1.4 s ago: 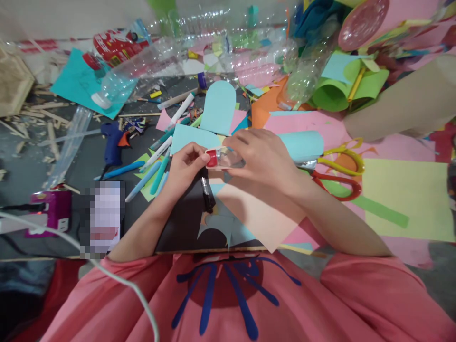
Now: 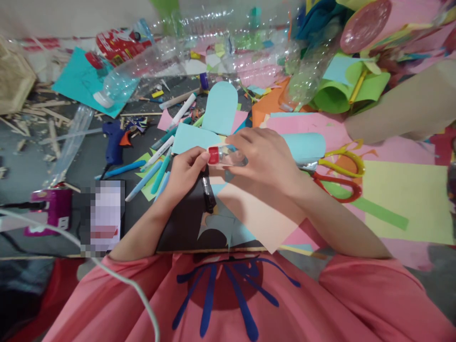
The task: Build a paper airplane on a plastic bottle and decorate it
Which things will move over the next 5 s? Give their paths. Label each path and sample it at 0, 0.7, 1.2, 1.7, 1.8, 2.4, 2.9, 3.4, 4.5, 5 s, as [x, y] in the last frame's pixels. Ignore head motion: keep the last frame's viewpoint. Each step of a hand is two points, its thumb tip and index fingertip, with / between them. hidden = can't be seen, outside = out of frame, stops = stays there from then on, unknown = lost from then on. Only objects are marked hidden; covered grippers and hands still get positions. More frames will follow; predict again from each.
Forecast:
left hand: [213, 151]/[204, 169] [215, 155]/[210, 162] [214, 157]/[204, 164] [216, 152]/[209, 167] [217, 152]/[208, 168] [216, 156]/[209, 166] [212, 158]/[206, 165] [208, 149]/[205, 155] [208, 158]/[204, 167] [205, 147]/[203, 161]

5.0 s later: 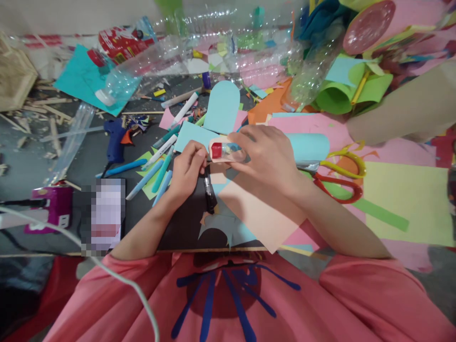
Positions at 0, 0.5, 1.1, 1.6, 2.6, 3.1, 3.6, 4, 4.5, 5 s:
clear bottle with red cap and light blue paper wrap: [277, 148] [277, 149] [275, 150] [274, 152] [288, 137] [303, 116] stops
small peach paper strip: [211, 148] [209, 150] [206, 152] [203, 156] [211, 153] [167, 122] [173, 128] [188, 138] [225, 164] [226, 167]
black pen: [209, 189] [209, 189] [209, 189] [209, 189] [209, 189] [209, 189] [210, 182] [221, 166] [268, 144] [270, 151]
left hand: [207, 147]/[205, 160] [210, 146]/[202, 158] [206, 149]/[205, 162] [199, 156]/[201, 167] [205, 151]/[192, 167] [180, 133]/[164, 132] [178, 134]/[158, 138] [188, 142]/[188, 145] [222, 175]/[232, 159] [226, 182]/[230, 159]
right hand: [229, 154]/[228, 141] [226, 156]/[227, 142] [222, 161]/[224, 144] [215, 172]/[219, 148] [233, 151]/[244, 136] [214, 190]/[214, 188] [203, 197]/[203, 187] [225, 172]/[213, 174] [258, 142]/[274, 143] [274, 138]/[254, 142]

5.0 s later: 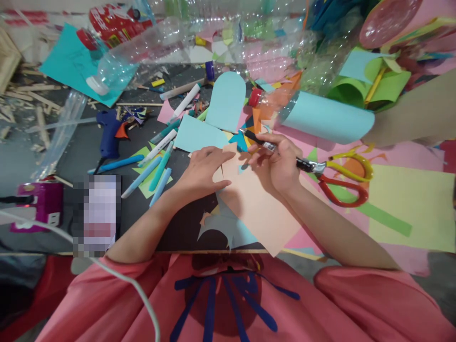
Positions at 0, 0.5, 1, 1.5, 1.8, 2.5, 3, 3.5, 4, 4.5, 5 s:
black pen: [282, 152] [274, 161] [262, 162] [261, 163] [262, 162] [268, 158] [263, 164] [262, 166] [268, 161] stops
right hand: [284, 138]/[259, 141] [255, 151]/[242, 163] [230, 163]/[235, 173] [230, 163]/[235, 173] [229, 164]/[234, 174] [234, 161]/[241, 172] [231, 162]/[235, 172] [233, 161]/[238, 173] [238, 156]/[247, 170] stops

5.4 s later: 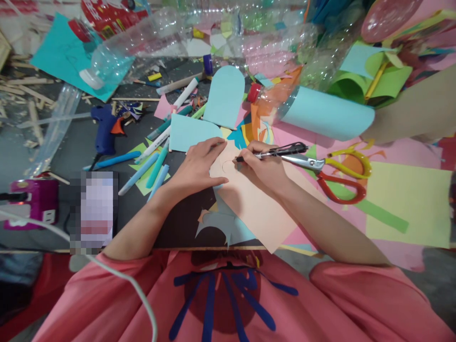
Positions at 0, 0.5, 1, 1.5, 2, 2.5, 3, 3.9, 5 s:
black pen: [271, 153] [274, 151] [272, 153] [265, 160] [264, 160] [268, 156] [268, 156] [274, 153] [279, 152]
right hand: [241, 151]/[249, 163] [243, 153]/[252, 164] [242, 157]/[253, 167] [233, 163]/[242, 174] [233, 164]/[243, 174] [238, 162]/[247, 171] [237, 162]/[246, 172] [244, 157]/[254, 167] [245, 145]/[247, 158]

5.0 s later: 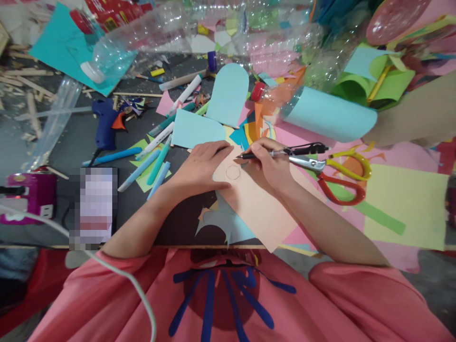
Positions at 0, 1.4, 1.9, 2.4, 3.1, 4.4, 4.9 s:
black pen: [281, 152] [268, 159] [267, 160] [264, 162] [263, 162] [264, 160] [274, 154]
right hand: [248, 143]/[249, 157] [238, 166]/[240, 173] [237, 164]/[238, 171] [235, 162]/[237, 170] [234, 158]/[237, 167] [235, 155]/[236, 163] [238, 150]/[242, 162]

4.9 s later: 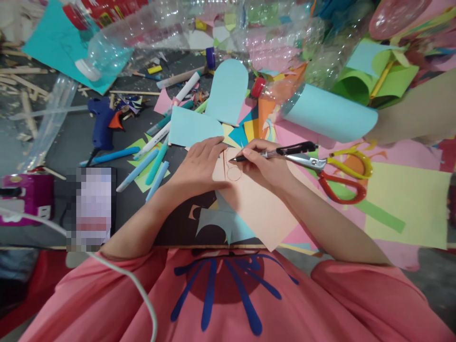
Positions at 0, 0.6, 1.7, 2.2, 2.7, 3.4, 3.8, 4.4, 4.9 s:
black pen: [274, 153] [282, 150] [282, 151] [282, 148] [273, 159] [273, 159] [274, 158] stops
left hand: [228, 183]/[229, 150] [224, 183]/[233, 154] [230, 186]/[230, 152] [224, 187]/[233, 168] [222, 195]/[231, 183] [220, 195]/[231, 184] [221, 195]/[230, 185] [221, 195]/[231, 184] [223, 197]/[233, 178]
right hand: [238, 149]/[241, 161] [238, 149]/[255, 164] [241, 149]/[258, 165] [240, 146]/[255, 161] [237, 160]/[252, 172] [237, 162]/[254, 171] [238, 160]/[252, 172] [237, 158]/[252, 171] [237, 149]/[249, 164]

